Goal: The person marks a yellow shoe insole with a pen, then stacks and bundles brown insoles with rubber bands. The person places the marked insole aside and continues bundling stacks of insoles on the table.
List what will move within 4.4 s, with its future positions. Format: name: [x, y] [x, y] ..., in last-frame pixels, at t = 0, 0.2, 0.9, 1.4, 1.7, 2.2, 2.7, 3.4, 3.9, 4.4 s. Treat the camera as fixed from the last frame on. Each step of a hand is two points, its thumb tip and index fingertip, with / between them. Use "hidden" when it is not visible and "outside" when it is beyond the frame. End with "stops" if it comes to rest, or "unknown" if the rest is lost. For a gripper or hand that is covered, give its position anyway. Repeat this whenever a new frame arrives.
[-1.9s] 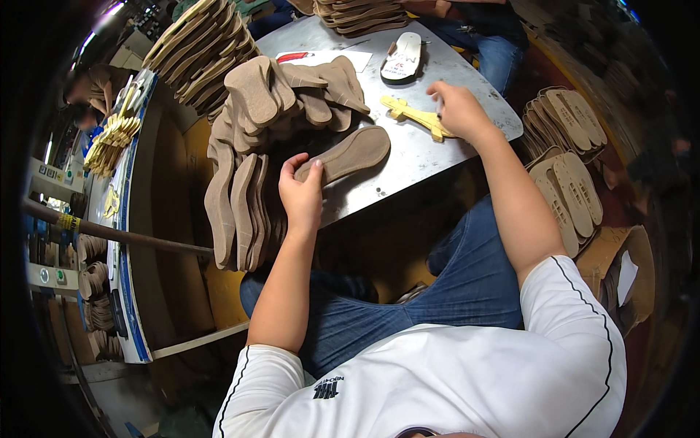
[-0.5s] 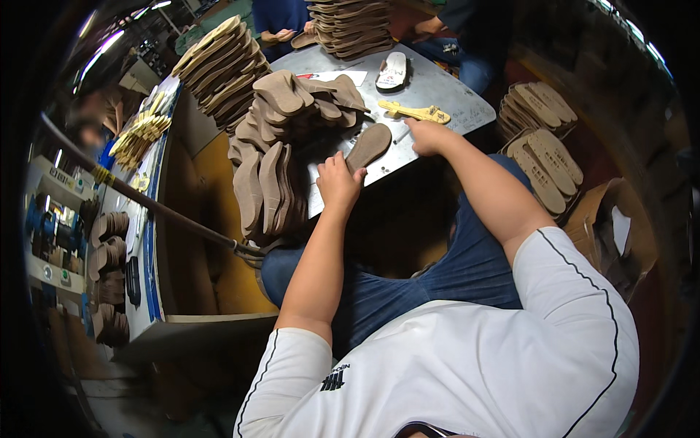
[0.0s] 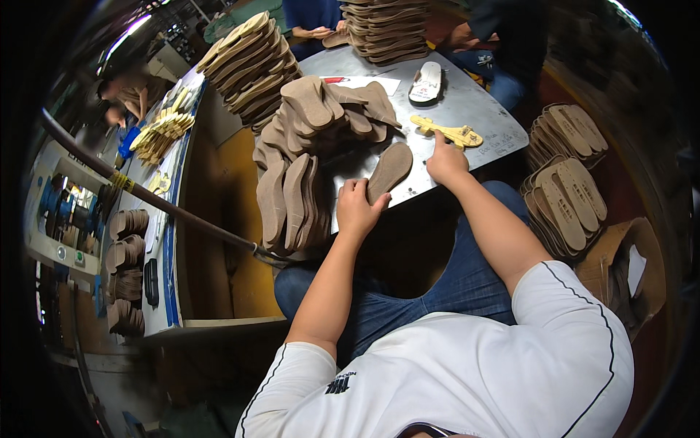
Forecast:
brown insole: [388, 172] [387, 174] [384, 175] [418, 163] [366, 115] [313, 93] [305, 95] hidden hidden hidden
left hand: [387, 196]/[366, 181] [387, 198]/[365, 182] [381, 197]/[366, 186] [435, 212]/[398, 171] [380, 189]/[341, 168] [417, 202]/[408, 184] [418, 211]/[409, 194] [415, 218]/[410, 201] stops
right hand: [433, 160]/[440, 131] [427, 160]/[441, 128] [421, 178]/[434, 151] [407, 167]/[408, 160] [359, 136]/[365, 112] [298, 112]/[329, 75] [312, 112]/[321, 95] [320, 104]/[323, 67] [318, 109]/[331, 64] [322, 102]/[331, 76]

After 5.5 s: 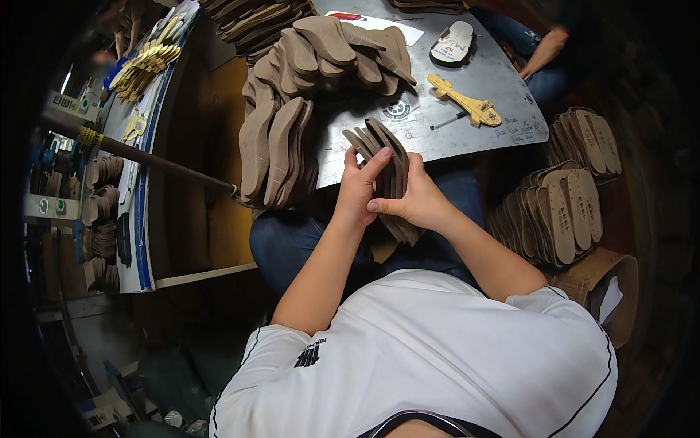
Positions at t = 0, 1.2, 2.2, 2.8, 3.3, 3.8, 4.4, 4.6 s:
stack of brown insoles: [387, 176] [365, 198] [387, 216] [391, 233] [388, 238] [392, 225] stops
stack of brown insoles: hidden hidden hidden [278, 163] [278, 163] [278, 163] [312, 158] [313, 157]
stack of brown insoles: [287, 150] [287, 150] [298, 147] [352, 148] [373, 159] [319, 150] [270, 152] [270, 152]
left hand: [386, 151]/[370, 141] [364, 196]/[381, 187] [390, 209]/[391, 197] [393, 212]/[398, 201] [390, 209]/[396, 200] [394, 214]/[395, 204] stops
right hand: [368, 208]/[400, 161] [373, 181]/[390, 148] [296, 142]/[302, 140] [385, 125]/[346, 131] [409, 140]/[373, 141] [324, 134]/[312, 132] [329, 142]/[324, 135] [329, 140]/[324, 134]

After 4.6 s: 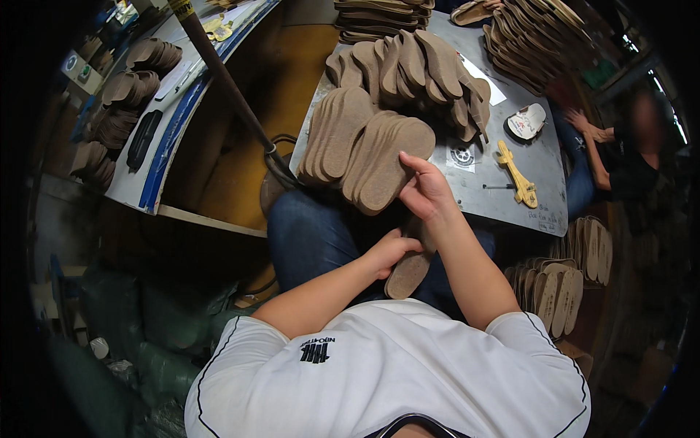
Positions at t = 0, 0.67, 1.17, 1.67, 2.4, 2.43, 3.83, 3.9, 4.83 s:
stack of brown insoles: [413, 254] [414, 246] [409, 268] [408, 222] [433, 202] [433, 201] [405, 222] [399, 224] [363, 234]
stack of brown insoles: [390, 163] [410, 162] [452, 182] [487, 209] [503, 220] [502, 220] [423, 221] [417, 222] [395, 224]
left hand: [421, 246]/[421, 233] [420, 246]/[420, 237] [425, 249]/[429, 235] [412, 224]/[420, 212] [438, 216]/[419, 173] [440, 217]/[416, 172] [398, 202]/[418, 203] [395, 203]/[410, 204] [361, 229]/[384, 210]
right hand: [401, 153]/[394, 144] [425, 150]/[413, 141] [474, 176]/[448, 161] [507, 208]/[481, 188] [526, 212]/[512, 189] [524, 213]/[512, 189] [408, 243]/[441, 196] [404, 245]/[437, 194] [408, 154]/[413, 135]

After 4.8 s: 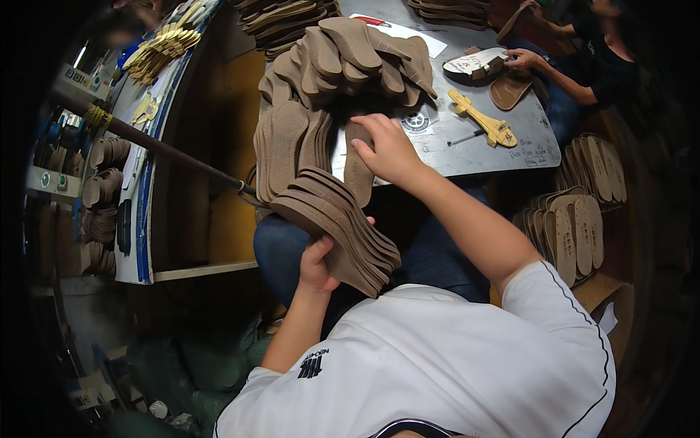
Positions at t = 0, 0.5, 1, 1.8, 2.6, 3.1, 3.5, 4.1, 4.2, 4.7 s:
stack of brown insoles: [331, 238] [332, 238] [329, 240] [341, 235] [370, 214] [373, 218] [365, 211] [370, 217] [371, 219] [381, 221]
stack of brown insoles: [350, 220] [347, 221] [344, 223] [360, 220] [373, 211] [376, 215] [368, 208] [373, 214] [374, 216] [384, 218]
yellow rubber band: hidden hidden hidden [407, 134] [378, 187] [378, 197] [377, 204] [383, 196] [384, 197] [382, 213]
left hand: [323, 235]/[348, 207] [329, 240]/[355, 212] [329, 238]/[352, 211] [334, 233]/[358, 208] [377, 192]/[365, 189] [370, 187]/[364, 186] [365, 184]/[354, 182] [369, 189]/[359, 190] [372, 192]/[360, 191] [387, 198]/[366, 193]
right hand: [355, 144]/[354, 123] [345, 124]/[351, 121] [348, 114]/[348, 108] [413, 137]/[416, 133] [384, 190]/[383, 183] [387, 197]/[386, 193] [393, 223]/[391, 213] [386, 217]/[369, 184] [389, 227]/[371, 185] [383, 244]/[367, 189]

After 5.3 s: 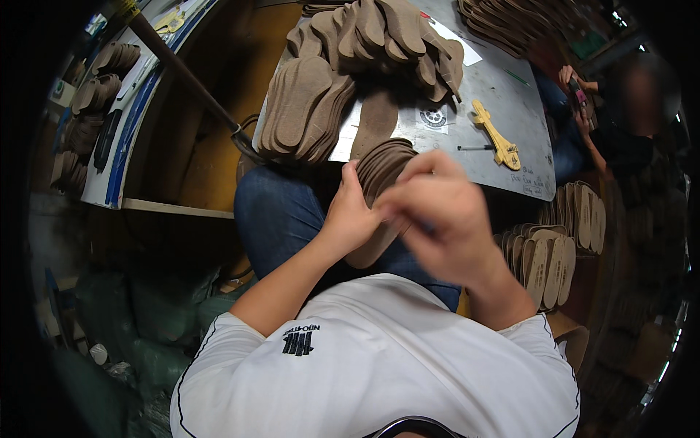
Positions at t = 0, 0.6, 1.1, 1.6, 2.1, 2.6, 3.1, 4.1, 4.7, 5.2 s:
stack of brown insoles: [381, 199] [397, 201] [352, 182] [248, 160] hidden [73, 119] [63, 126] stops
stack of brown insoles: [386, 186] [402, 186] [357, 181] [272, 142] [53, 137] [78, 123] [67, 130] stops
brown insole: [375, 123] [375, 123] [375, 123] [375, 123] [375, 123] [375, 123] [375, 123] [380, 128] [313, 98] [313, 104]
yellow rubber band: [382, 206] [405, 174] [369, 190] [255, 161] hidden hidden hidden hidden hidden hidden
left hand: [396, 203]/[358, 159] [388, 215]/[378, 159] [344, 158]/[343, 148] [194, 151]/[236, 126] unknown
right hand: [398, 210]/[393, 205] [429, 138]/[421, 141] [421, 174]/[397, 181] [438, 173]/[421, 177] [418, 191]/[407, 196] [424, 193]/[414, 196] [387, 194]/[386, 184] [376, 150]/[377, 136] [292, 127]/[321, 94] [303, 135]/[339, 99]

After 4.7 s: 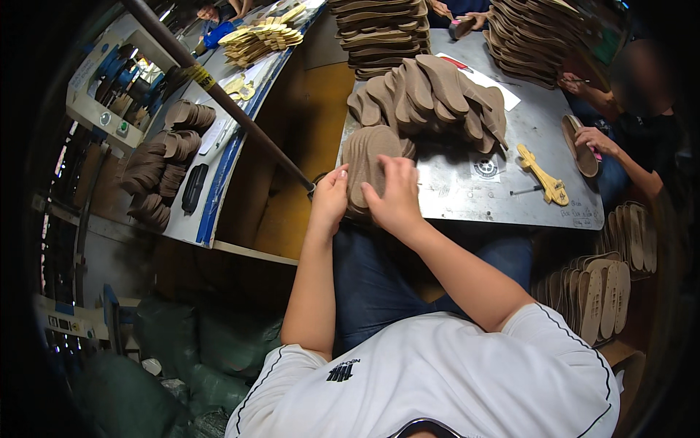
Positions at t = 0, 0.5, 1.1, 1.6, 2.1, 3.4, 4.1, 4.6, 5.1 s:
stack of brown insoles: [367, 165] [371, 164] [383, 159] [403, 198] [422, 211] [408, 147] [368, 124] [362, 125] [361, 123]
brown insole: [382, 165] [382, 170] [385, 159] [405, 196] [426, 208] [392, 140] [333, 120] [326, 127] [328, 126]
left hand: [344, 169]/[349, 166] [358, 172]/[350, 164] [380, 164]/[375, 156] [401, 205]/[423, 193] [425, 200]/[431, 190] [397, 135]/[429, 134] [350, 113]/[391, 111] [343, 112]/[383, 109] [341, 111]/[380, 108]
right hand: [364, 188]/[386, 157] [374, 194]/[402, 160] [384, 195]/[402, 146] [408, 224]/[426, 171] [423, 236]/[438, 185] [459, 157]/[464, 138] [455, 82]/[470, 76] [450, 80]/[472, 76] [443, 80]/[468, 72]

